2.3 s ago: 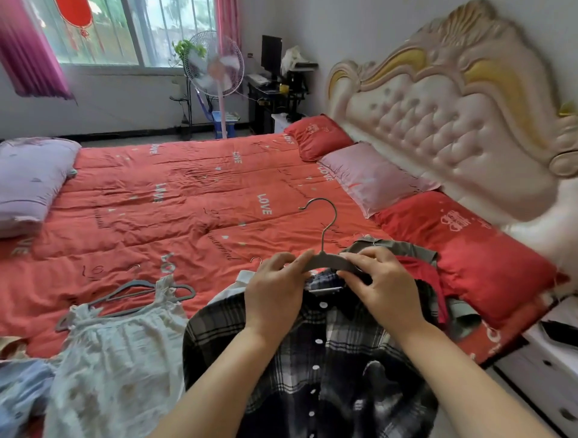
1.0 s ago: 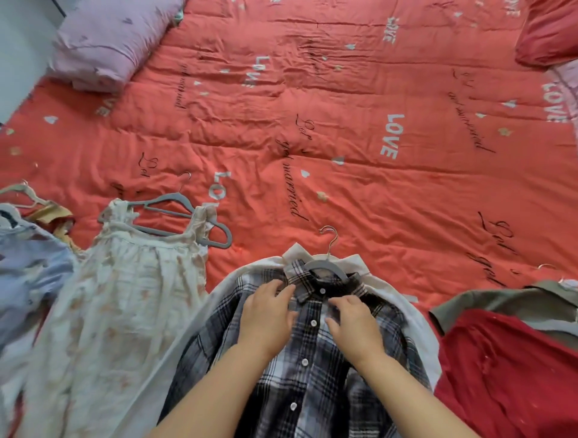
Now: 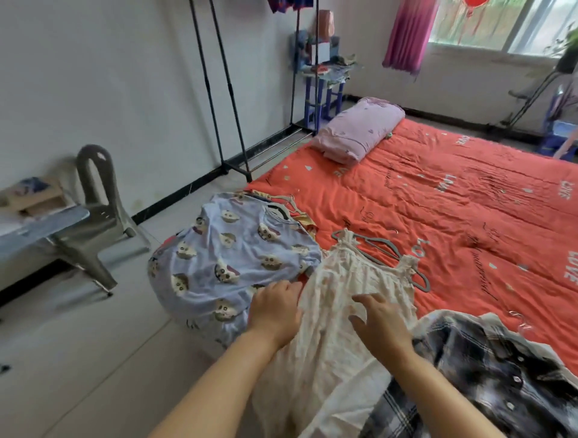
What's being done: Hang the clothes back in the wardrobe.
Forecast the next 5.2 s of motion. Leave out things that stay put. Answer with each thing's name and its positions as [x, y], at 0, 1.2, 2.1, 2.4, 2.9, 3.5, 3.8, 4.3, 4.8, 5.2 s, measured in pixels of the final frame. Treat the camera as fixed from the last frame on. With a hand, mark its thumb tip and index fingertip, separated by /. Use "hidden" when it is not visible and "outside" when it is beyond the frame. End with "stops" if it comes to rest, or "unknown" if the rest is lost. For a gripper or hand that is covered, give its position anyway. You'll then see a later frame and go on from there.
blue cartoon-print nightshirt on hanger: [230, 262] [230, 262] [253, 258] [252, 256] [240, 219] [178, 224] [171, 256] [199, 342] [295, 287] [342, 262]
left hand: [305, 299]/[303, 278] [228, 186]/[230, 185] [255, 203]/[259, 199] [256, 204]/[260, 199] [245, 179]/[252, 167] [208, 161]/[225, 153] [212, 181]/[216, 158] [267, 214]/[286, 188] [339, 197]/[357, 176] [368, 195]/[381, 180]
right hand: [349, 311]/[351, 290] [258, 205]/[263, 202] [284, 210]/[290, 208] [289, 210]/[290, 209] [265, 174]/[265, 171] [228, 185]/[236, 168] [243, 229]/[259, 207] [350, 282]/[372, 261] [407, 239]/[417, 224] [417, 221]/[424, 209]

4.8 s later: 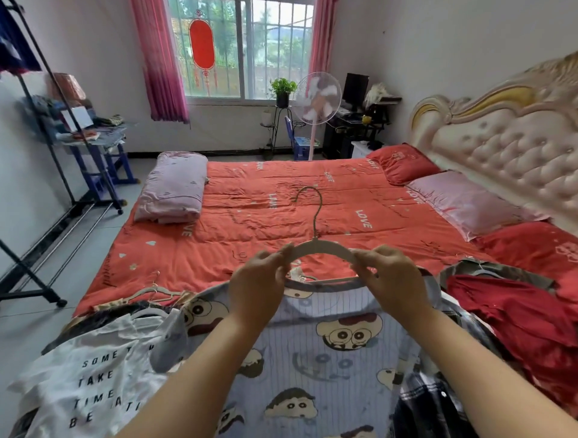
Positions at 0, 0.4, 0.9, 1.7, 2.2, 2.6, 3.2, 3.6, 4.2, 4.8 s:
blue cartoon-print nightshirt on hanger: [312, 370] [298, 309] [291, 293] [288, 332] stops
white slogan shirt on hanger: [95, 384] [95, 384] [95, 384] [95, 384] [95, 384] [95, 384] [148, 383] [140, 373] [95, 380] outside
left hand: [286, 262]/[291, 237] [276, 244]/[279, 227] [267, 256]/[265, 243] [264, 293]/[258, 282] [178, 307]/[172, 294] [108, 331]/[109, 319] [126, 339]/[124, 326] [118, 339]/[112, 318] [78, 314]/[86, 292] [255, 378]/[277, 351]
right hand: [353, 264]/[352, 249] [322, 243]/[321, 233] [294, 252]/[294, 251] [290, 308]/[286, 294] [221, 313]/[217, 299] [149, 327]/[150, 316] [157, 308]/[159, 304] [146, 309]/[140, 301] [105, 316]/[96, 300] [297, 392]/[303, 367]

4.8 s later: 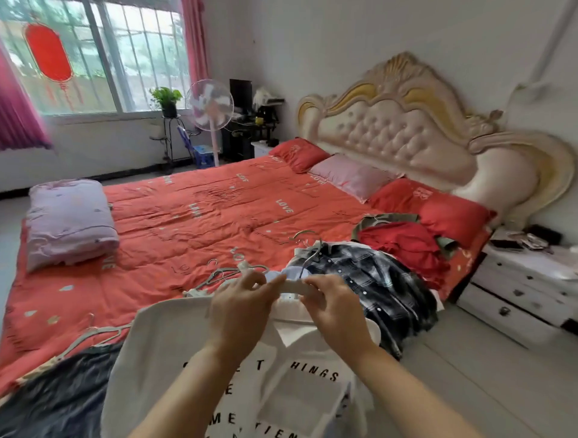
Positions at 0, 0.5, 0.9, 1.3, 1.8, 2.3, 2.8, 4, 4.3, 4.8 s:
white slogan shirt on hanger: [262, 384] [456, 330] [431, 273] [389, 240] [342, 249] [325, 288] stops
left hand: [277, 292]/[285, 270] [428, 250]/[434, 232] [408, 212]/[407, 201] [368, 197]/[369, 184] [322, 216]/[321, 209] [320, 259]/[310, 252] [320, 247]/[314, 240] [172, 413]/[151, 405] [91, 406]/[75, 398] [45, 376]/[42, 364]
right hand: [302, 297]/[300, 283] [459, 250]/[453, 236] [430, 215]/[430, 209] [386, 199]/[384, 193] [336, 217]/[334, 214] [325, 250]/[319, 248] [327, 241]/[320, 238] [218, 360]/[199, 368] [152, 370]/[140, 371] [112, 347]/[107, 344]

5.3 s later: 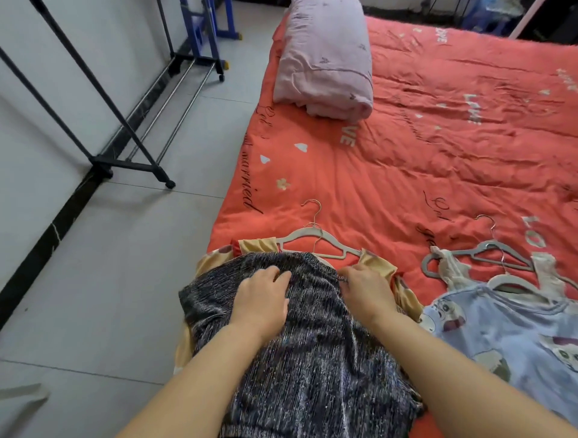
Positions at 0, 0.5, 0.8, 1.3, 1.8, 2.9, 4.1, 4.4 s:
dark grey glittery top on hanger: [307, 352] [305, 345] [309, 344] outside hidden hidden outside outside
left hand: [290, 288]/[290, 259] [291, 269]/[289, 241] [277, 268]/[286, 254] [459, 390]/[413, 299] unknown
right hand: [341, 278]/[336, 269] [319, 257]/[327, 257] [336, 256]/[343, 255] outside unknown

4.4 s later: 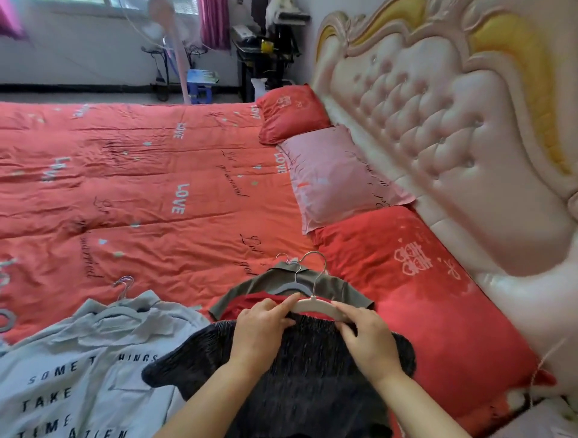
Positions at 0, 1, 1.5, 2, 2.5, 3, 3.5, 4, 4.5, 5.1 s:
dark grey glittery top on hanger: [303, 379] [285, 363] [285, 363] [285, 363] [285, 363] [285, 363] [285, 363] hidden hidden hidden
white sleeveless dress on hanger: [33, 311] [33, 311] [33, 311] [33, 311] [33, 311] [33, 311] [33, 311] [33, 311] [33, 311] outside
left hand: [292, 330]/[301, 296] [284, 297]/[277, 280] [189, 341]/[181, 312] unknown
right hand: [337, 326]/[330, 301] [310, 305]/[307, 294] [235, 325]/[227, 306] outside unknown

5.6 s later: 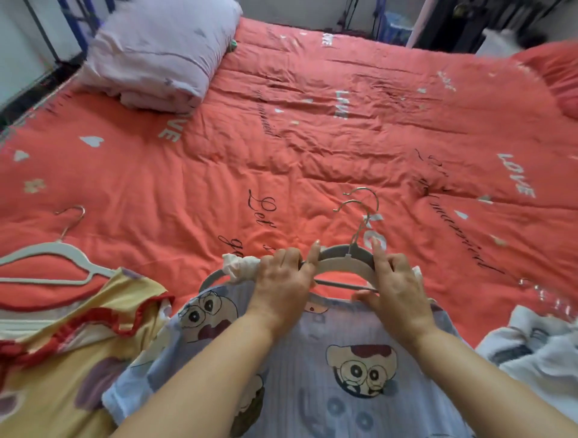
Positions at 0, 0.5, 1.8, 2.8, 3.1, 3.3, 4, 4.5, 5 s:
blue cartoon-print nightshirt on hanger: [307, 384] outside hidden hidden outside outside [50, 423] stops
white sleeveless dress on hanger: [240, 267] hidden hidden hidden hidden outside outside stops

